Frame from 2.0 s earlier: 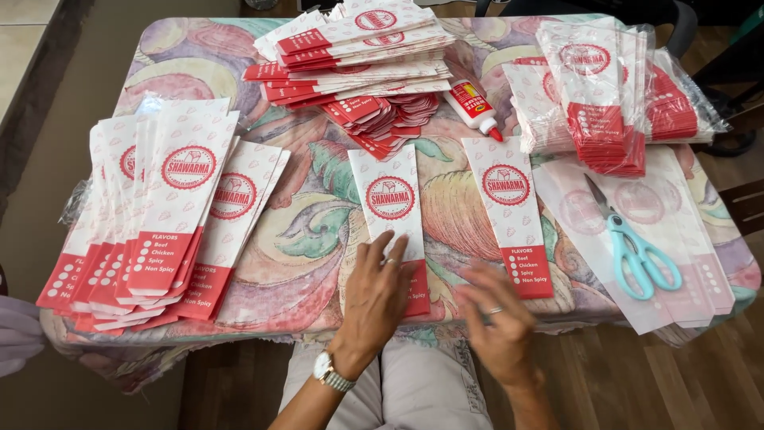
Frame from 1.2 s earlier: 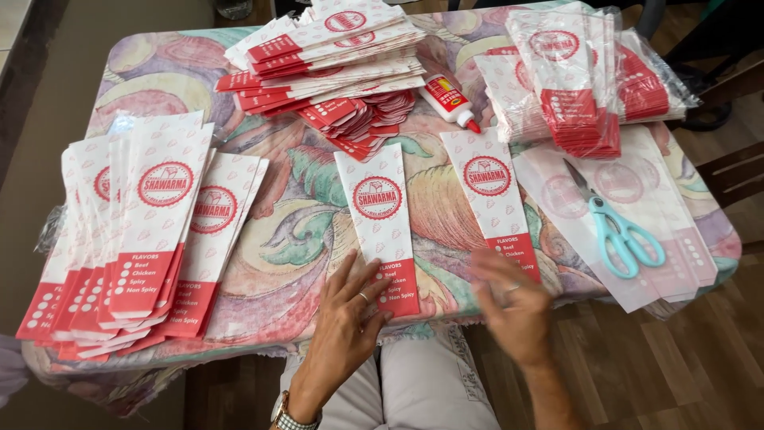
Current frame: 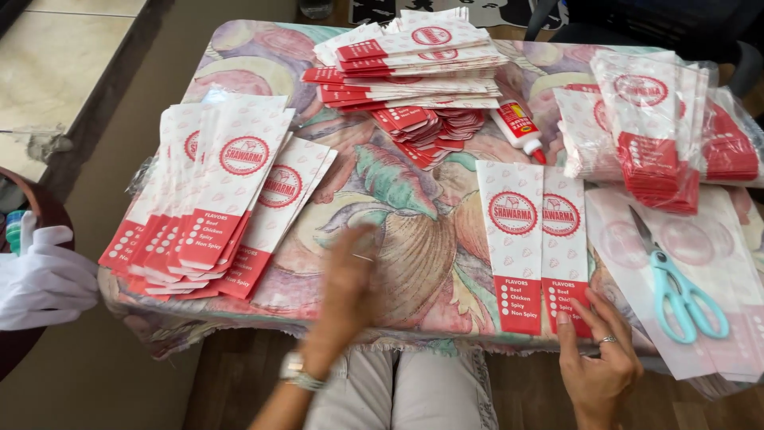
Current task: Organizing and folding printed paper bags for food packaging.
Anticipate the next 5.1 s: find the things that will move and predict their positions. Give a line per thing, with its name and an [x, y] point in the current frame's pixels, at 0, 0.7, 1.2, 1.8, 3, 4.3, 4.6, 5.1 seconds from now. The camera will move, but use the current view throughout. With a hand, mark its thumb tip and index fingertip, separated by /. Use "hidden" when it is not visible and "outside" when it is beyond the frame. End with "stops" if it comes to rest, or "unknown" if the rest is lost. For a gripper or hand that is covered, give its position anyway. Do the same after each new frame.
red and white shawarma paper bag: [232, 180] [438, 236] [472, 241] [461, 241] [452, 241] [454, 244] [412, 225] [374, 225]
red and white shawarma paper bag: hidden [236, 186] [236, 186] [236, 186] [409, 241] [407, 241] [407, 241] hidden
left hand: [382, 271]/[388, 241] [467, 303]/[449, 251] [470, 282]/[479, 254] [464, 316]/[462, 302] [413, 269]/[407, 240] [280, 249]/[273, 233] [300, 254]/[257, 216] [238, 239]/[190, 179]
right hand: [564, 318]/[578, 303] [476, 303]/[474, 290] [503, 302]/[500, 288] [470, 320]/[471, 309] [472, 325]/[469, 309] [501, 313]/[499, 303] [424, 309]/[424, 292] [381, 285]/[381, 271]

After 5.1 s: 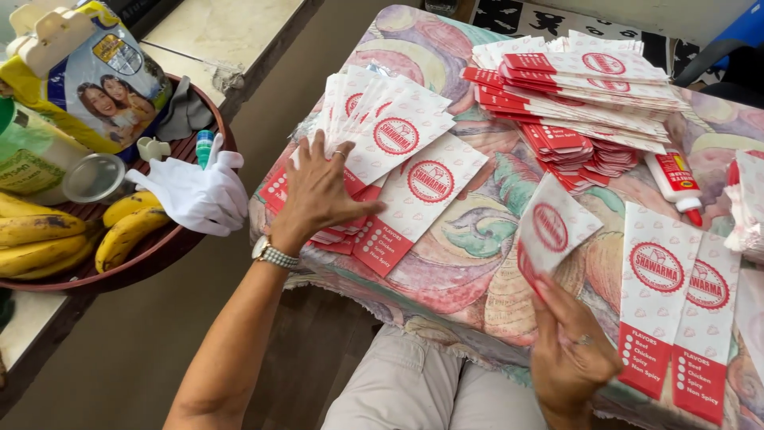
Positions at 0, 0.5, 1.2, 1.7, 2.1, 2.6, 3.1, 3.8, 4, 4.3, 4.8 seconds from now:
red and white shawarma paper bag: [549, 239] [419, 197] hidden hidden hidden hidden hidden hidden hidden hidden hidden
large stack of shawarma paper bags: [356, 153] [343, 143] [347, 146] [346, 140] [329, 119] [359, 159] [343, 170] stops
small stack of shawarma paper bags: [417, 201] [417, 201] [405, 175] [426, 186] [393, 173] [389, 179] hidden hidden hidden hidden hidden
red and white shawarma paper bag: hidden hidden hidden hidden hidden [306, 108] [291, 97] [316, 136] [382, 156] [536, 217] [589, 261]
red and white shawarma paper bag: hidden hidden hidden hidden hidden hidden [371, 114] [402, 164] [420, 172] stops
left hand: [379, 211]/[350, 143] [358, 207]/[319, 130] [357, 209]/[314, 119] [356, 179]/[319, 124] [322, 128]/[325, 136] [370, 210]/[319, 136] [334, 113]/[329, 83] [348, 186]/[368, 167] [378, 200]/[413, 186] [475, 240]/[516, 226] [558, 361]/[561, 343]
right hand: [527, 298]/[536, 285] [390, 251]/[425, 224] [374, 180]/[403, 174] [404, 192]/[445, 172] [362, 173]/[417, 160] [388, 179]/[392, 172] [438, 214]/[441, 191] [417, 199]/[412, 176] [418, 211]/[416, 184] [552, 305]/[525, 285] [564, 364]/[576, 347]

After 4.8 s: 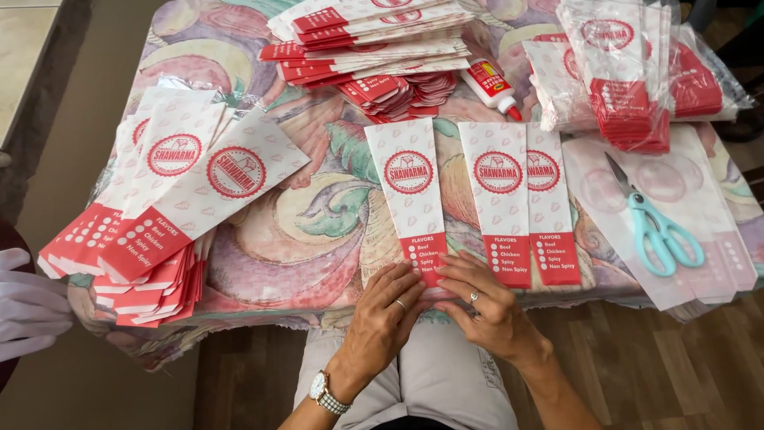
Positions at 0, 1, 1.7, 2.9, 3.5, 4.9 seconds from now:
red and white shawarma paper bag: [413, 201] [431, 204] [460, 203] [449, 204] [449, 204] [457, 205]
red and white shawarma paper bag: [212, 191] [212, 191] [212, 191] [394, 208] [402, 206] [410, 206]
left hand: [428, 301]/[424, 285] [430, 285]/[440, 266] [462, 287]/[466, 258] [408, 242]/[407, 206] [410, 275]/[412, 264] [413, 288]/[415, 277]
right hand: [437, 301]/[438, 282] [493, 280]/[487, 273] [545, 279]/[550, 260] [456, 280]/[453, 261] [454, 281]/[452, 268] [432, 286]/[437, 284]

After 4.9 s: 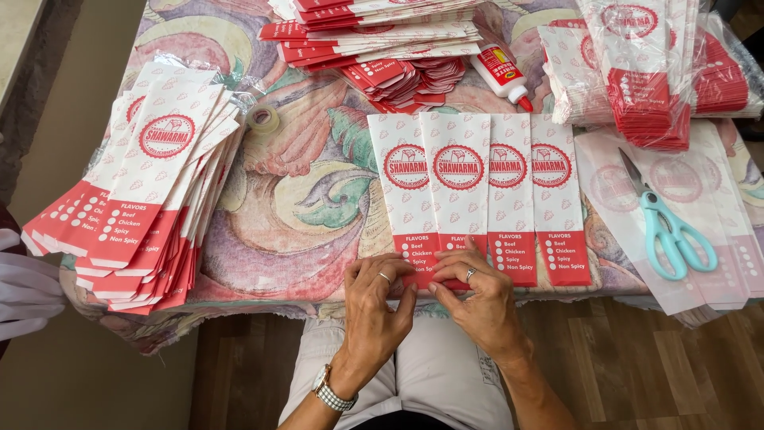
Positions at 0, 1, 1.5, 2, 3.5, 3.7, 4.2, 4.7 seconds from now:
red and white shawarma paper bag: [149, 164] [149, 164] [149, 164] [247, 159] [365, 201] stops
left hand: [411, 283]/[413, 272] [406, 280]/[411, 258] [302, 235]/[283, 216] [230, 208]/[229, 200] [356, 300]/[361, 285] [365, 300]/[366, 286] [367, 292]/[368, 283] [369, 283]/[365, 278]
right hand: [430, 282]/[436, 280] [463, 275]/[460, 259] [438, 287]/[436, 267] [416, 289]/[413, 271] [391, 284]/[385, 276] [379, 299]/[380, 291] [383, 290]/[382, 289] [376, 286]/[380, 278]

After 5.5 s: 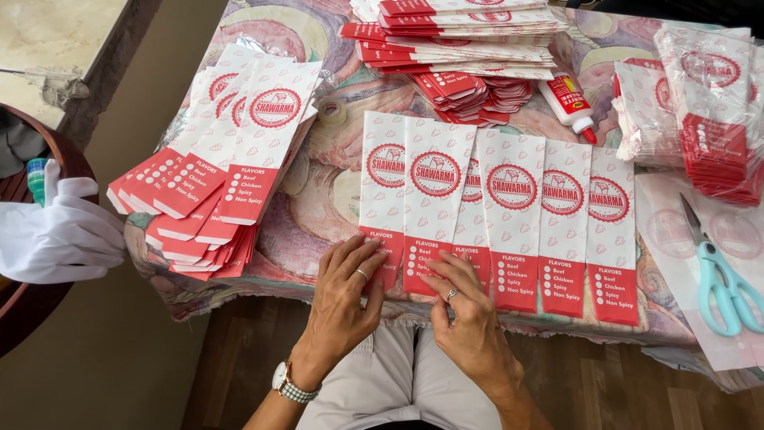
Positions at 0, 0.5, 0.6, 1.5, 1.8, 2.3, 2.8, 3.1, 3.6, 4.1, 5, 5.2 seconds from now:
red and white shawarma paper bag: [383, 196] [378, 196] [378, 195] [342, 211] [354, 177] [376, 188] [375, 192] [374, 193] [380, 196] stops
left hand: [381, 276]/[387, 253] [374, 278]/[376, 260] [389, 275]/[384, 251] [351, 246]/[344, 205] [330, 223]/[335, 178] [378, 218]/[370, 193] [402, 216]/[374, 202] [377, 246]/[378, 225] [387, 264]/[386, 236] [371, 293]/[372, 280] [367, 280]/[366, 274] [342, 278]/[361, 268]
right hand: [443, 292]/[422, 274] [430, 290]/[417, 271] [413, 292]/[417, 271] [411, 292]/[417, 271] [411, 292]/[415, 270] [411, 293]/[416, 267] [412, 293]/[417, 269] [411, 293]/[416, 269] [412, 294]/[418, 270] [381, 294]/[387, 285] [384, 283]/[387, 278] [393, 286]/[383, 276]

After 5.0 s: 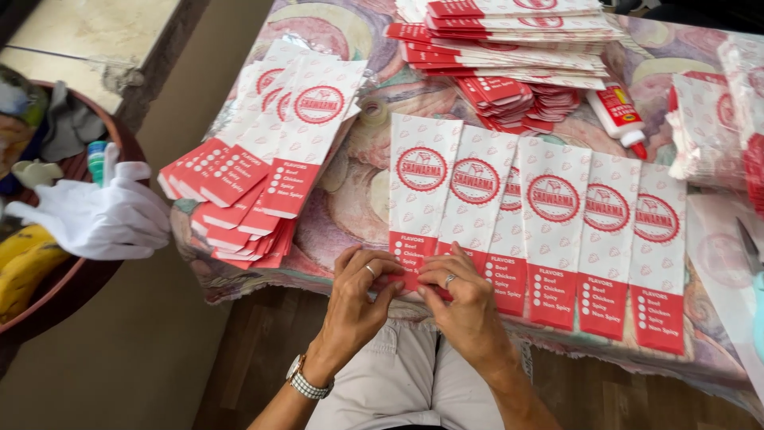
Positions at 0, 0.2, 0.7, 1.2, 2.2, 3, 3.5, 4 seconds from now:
red and white shawarma paper bag: [307, 134] [307, 134] [326, 142] [380, 182] [376, 190] stops
red and white shawarma paper bag: hidden hidden [274, 131] [274, 131] [274, 131] [274, 131] [282, 128] [298, 141]
left hand: [401, 281]/[400, 275] [375, 277]/[396, 268] [315, 209]/[321, 190] [365, 260]/[373, 244] [349, 274]/[349, 268] [321, 235]/[336, 231] [270, 163]/[274, 169] [320, 194]/[301, 183]
right hand: [417, 286]/[420, 281] [424, 289]/[416, 278] [422, 286]/[413, 274] [428, 286]/[410, 276] [370, 278]/[367, 275] [374, 276]/[369, 271] [398, 272]/[388, 261] [408, 279]/[408, 272]

